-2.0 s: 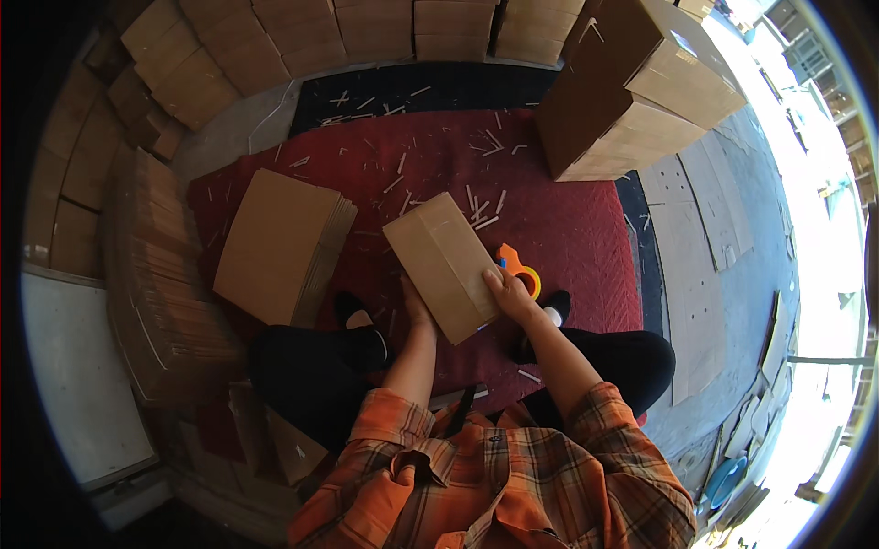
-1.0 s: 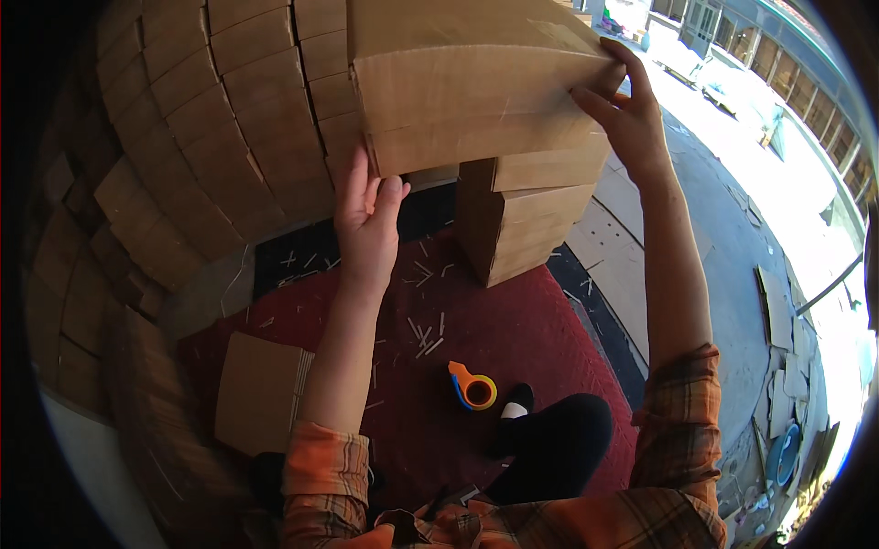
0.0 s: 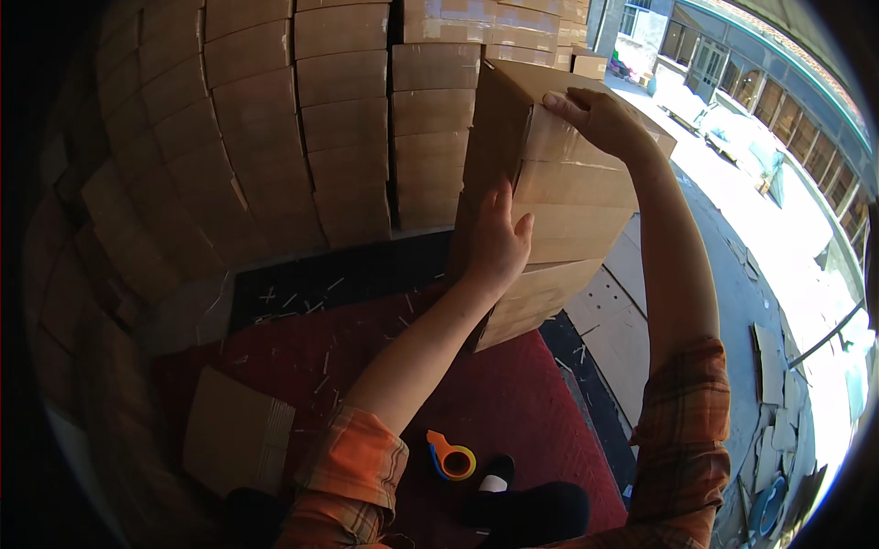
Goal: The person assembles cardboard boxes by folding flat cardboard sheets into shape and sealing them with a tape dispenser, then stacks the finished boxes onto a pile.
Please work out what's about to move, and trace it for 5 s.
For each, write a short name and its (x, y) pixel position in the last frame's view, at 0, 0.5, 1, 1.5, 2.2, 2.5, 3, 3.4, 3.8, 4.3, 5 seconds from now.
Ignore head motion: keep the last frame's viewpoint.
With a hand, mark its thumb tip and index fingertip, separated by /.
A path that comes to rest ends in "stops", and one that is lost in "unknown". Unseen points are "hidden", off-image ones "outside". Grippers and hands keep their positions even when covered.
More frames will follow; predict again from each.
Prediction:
taped brown cardboard box: (563, 126) (521, 112) (527, 114) (564, 297) stops
folding brown cardboard box: (228, 431) (228, 431) (228, 431) (226, 434) (203, 413) (346, 484) (373, 475) (374, 475) (371, 487) (362, 492) (366, 482)
left hand: (530, 218)/(503, 174) (368, 318)/(355, 281) (261, 497)/(230, 480) (261, 502)/(239, 483) (192, 466)/(202, 470) (355, 532)/(352, 532) (351, 456)/(338, 442) (371, 447)/(356, 425) (342, 489)/(325, 461) (347, 503)/(322, 478) (400, 507)/(389, 513)
right hand: (546, 101)/(574, 101) (574, 84)/(564, 76) (572, 103)/(569, 88) (432, 458)/(428, 440) (398, 485)/(396, 466) (366, 483)/(374, 457) (367, 485)/(383, 463) (388, 497)/(402, 473) (419, 488)/(418, 464) (411, 480)/(407, 459) (415, 478)/(413, 457)

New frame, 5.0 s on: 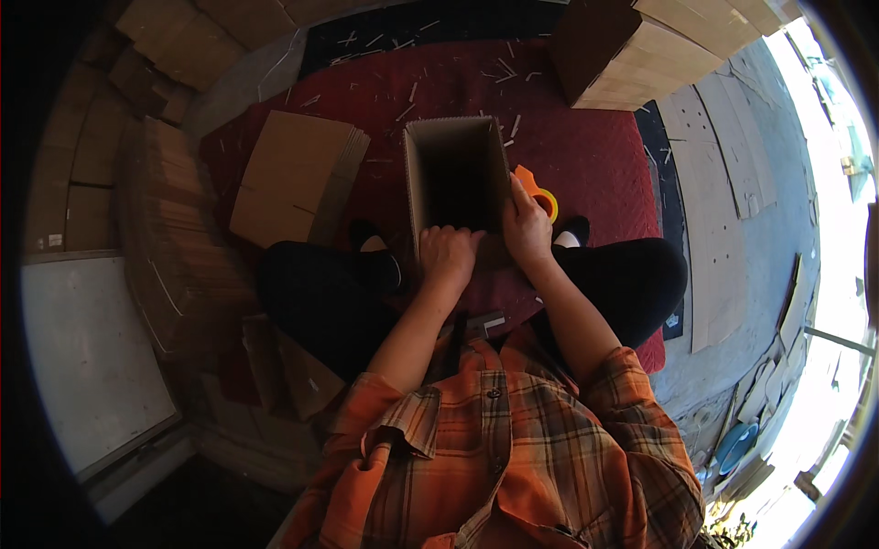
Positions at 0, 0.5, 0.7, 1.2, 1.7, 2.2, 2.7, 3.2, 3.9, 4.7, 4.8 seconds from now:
folding brown cardboard box: (457, 192) (449, 204) (458, 203) (466, 199) (450, 207) (452, 206) (452, 204) (453, 208) (449, 210) (457, 218) (459, 218)
orange and blue tape dispenser: (537, 196) (537, 196) (537, 196) (537, 196) (537, 196) (537, 196) (537, 196) (537, 196) (530, 200) (448, 146) (435, 153)
left hand: (481, 237)/(466, 246) (473, 236)/(461, 243) (476, 236)/(465, 242) (472, 214)/(452, 180) (473, 212)/(443, 179) (448, 202)/(439, 185) (444, 206)/(419, 172) (465, 218)/(449, 181) (464, 233)/(447, 200) (473, 226)/(456, 195) (474, 227)/(457, 194)
right hand: (510, 197)/(513, 172) (461, 162)/(449, 125) (447, 142)/(430, 121) (456, 191)/(453, 177) (489, 180)/(496, 158) (465, 188)/(479, 161) (465, 190)/(467, 161) (466, 198)/(466, 166) (509, 213)/(531, 208) (464, 138)/(481, 137) (447, 151)/(464, 148)

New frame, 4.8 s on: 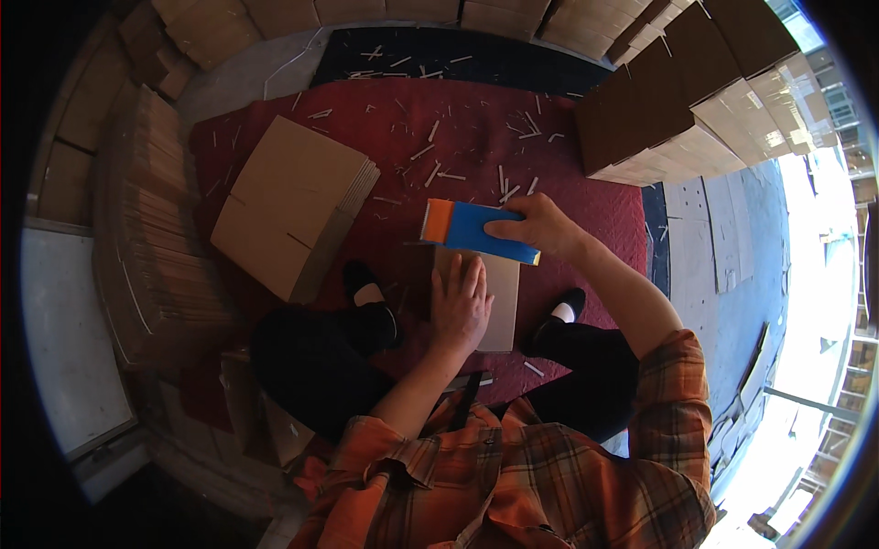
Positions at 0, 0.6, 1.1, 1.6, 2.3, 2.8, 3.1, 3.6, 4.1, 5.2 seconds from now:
orange and blue tape dispenser: (481, 229) (482, 233) (483, 235) (487, 235) (489, 236) (494, 238) (497, 237) (498, 238) (494, 237) (582, 258)
left hand: (489, 298)/(479, 263) (408, 224)/(438, 233) (414, 218)/(443, 225) (415, 217)/(446, 228) (438, 222)/(451, 229) (415, 228)/(424, 231) (428, 232)/(432, 233) (429, 250)/(422, 239) (485, 307)/(482, 271) (470, 306)/(475, 272)
right hand: (490, 227)/(500, 221) (489, 230)/(501, 225) (490, 234)/(496, 225) (495, 229)/(505, 227) (494, 229)/(507, 227) (498, 233)/(513, 229) (497, 232)/(516, 226) (496, 233)/(512, 229) (485, 233)/(503, 227) (586, 258)/(589, 252)

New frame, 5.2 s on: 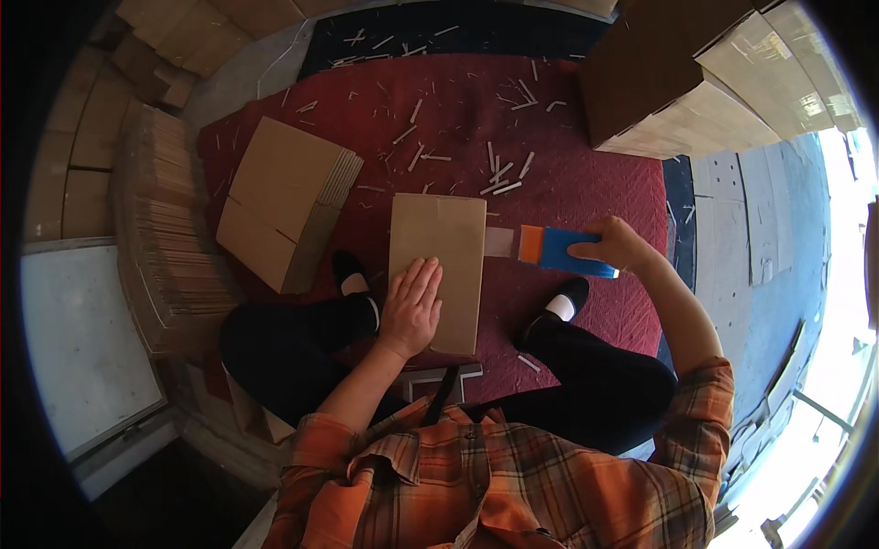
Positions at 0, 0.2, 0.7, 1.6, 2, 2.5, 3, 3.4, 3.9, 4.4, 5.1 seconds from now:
orange and blue tape dispenser: (566, 251) (545, 246) (516, 252) (478, 326) (464, 323) (454, 321) (466, 312) (464, 297) (469, 288) (469, 289) (463, 295)
left hand: (437, 303)/(439, 267) (437, 302)/(439, 267) (446, 301)/(443, 266) (399, 295)/(430, 291) (411, 291)/(428, 289) (404, 295)/(412, 292) (385, 297)/(384, 293) (218, 318)/(217, 310) (256, 352)/(253, 353) (260, 329)/(256, 333) (254, 330)/(250, 326)
right hand: (570, 252)/(579, 242) (545, 247)/(556, 237) (500, 246)/(513, 228) (486, 337)/(507, 317) (468, 331)/(491, 311) (457, 327)/(479, 308) (468, 315)/(490, 296) (480, 297)/(495, 290) (476, 283)/(500, 291) (475, 290)/(502, 295) (471, 294)/(499, 299)

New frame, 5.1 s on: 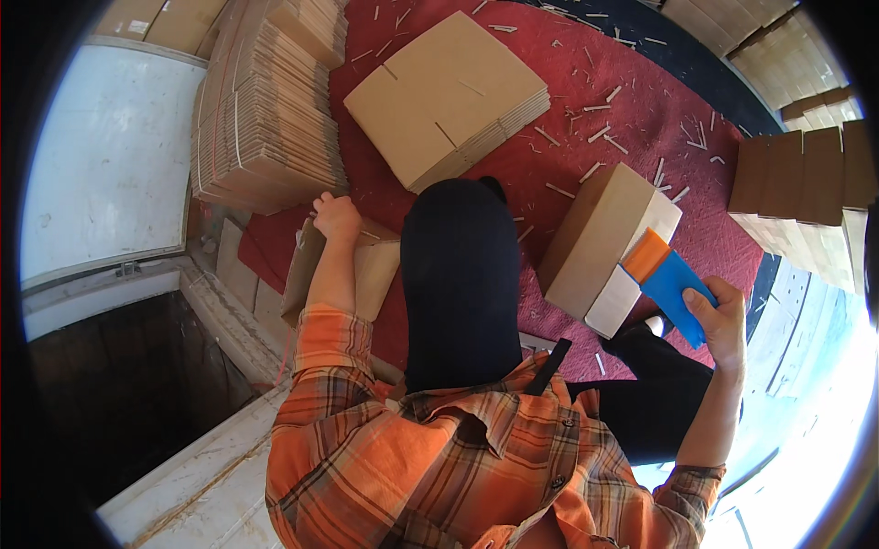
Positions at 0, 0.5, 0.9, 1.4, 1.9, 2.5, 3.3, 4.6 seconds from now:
orange and blue tape dispenser: (669, 284) (664, 286) (655, 297) (631, 298) (626, 298) (626, 295) (671, 330) (666, 269)
left hand: (348, 212)/(344, 206) (360, 132)/(368, 119) (592, 235)/(618, 248) (565, 237)/(565, 237) (542, 233)/(539, 231) (553, 243)/(553, 233) (579, 299)/(562, 219) (593, 252)/(569, 222)
right hand: (686, 287)/(690, 301) (684, 297)/(684, 297) (672, 307)/(672, 299) (644, 307)/(652, 300) (629, 300)/(643, 298) (626, 294)/(644, 295) (679, 335)/(684, 326) (655, 261)/(666, 266)

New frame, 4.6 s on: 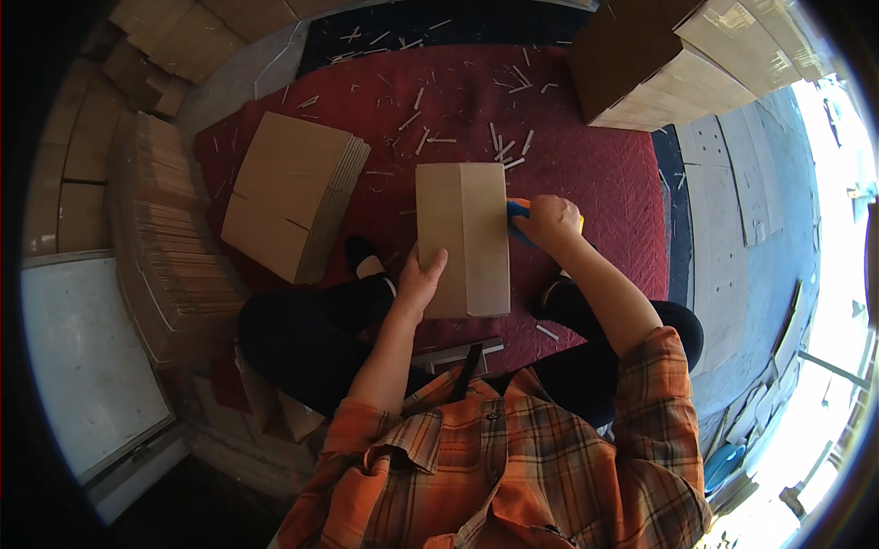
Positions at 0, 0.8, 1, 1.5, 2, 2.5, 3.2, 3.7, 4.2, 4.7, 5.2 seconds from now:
folding brown cardboard box: (463, 240) (486, 234) (486, 234) (486, 234) (486, 234) (486, 234) (486, 232) (486, 235) (492, 234) (496, 232) (506, 229)
orange and blue tape dispenser: (536, 220) (524, 186) (531, 222) (525, 248) (512, 244) (499, 238) (501, 236) (495, 239) (592, 250) (589, 251) (621, 258)
left hand: (448, 250)/(425, 236) (458, 234)/(482, 240) (423, 213)/(455, 214) (446, 223)/(473, 230) (381, 215)/(383, 220) (399, 216)/(401, 219) (402, 220)/(430, 216) (469, 265)/(431, 211) (462, 264)/(429, 212) (563, 275)/(541, 214) (547, 269)/(537, 216)
right hand: (518, 220)/(536, 216) (536, 188)/(549, 179) (545, 223)/(553, 213) (539, 251)/(548, 242) (517, 244)/(536, 237) (492, 234)/(521, 230) (493, 234)/(525, 229) (483, 234)/(513, 227) (596, 250)/(604, 242) (594, 251)/(605, 246) (625, 257)/(631, 251)

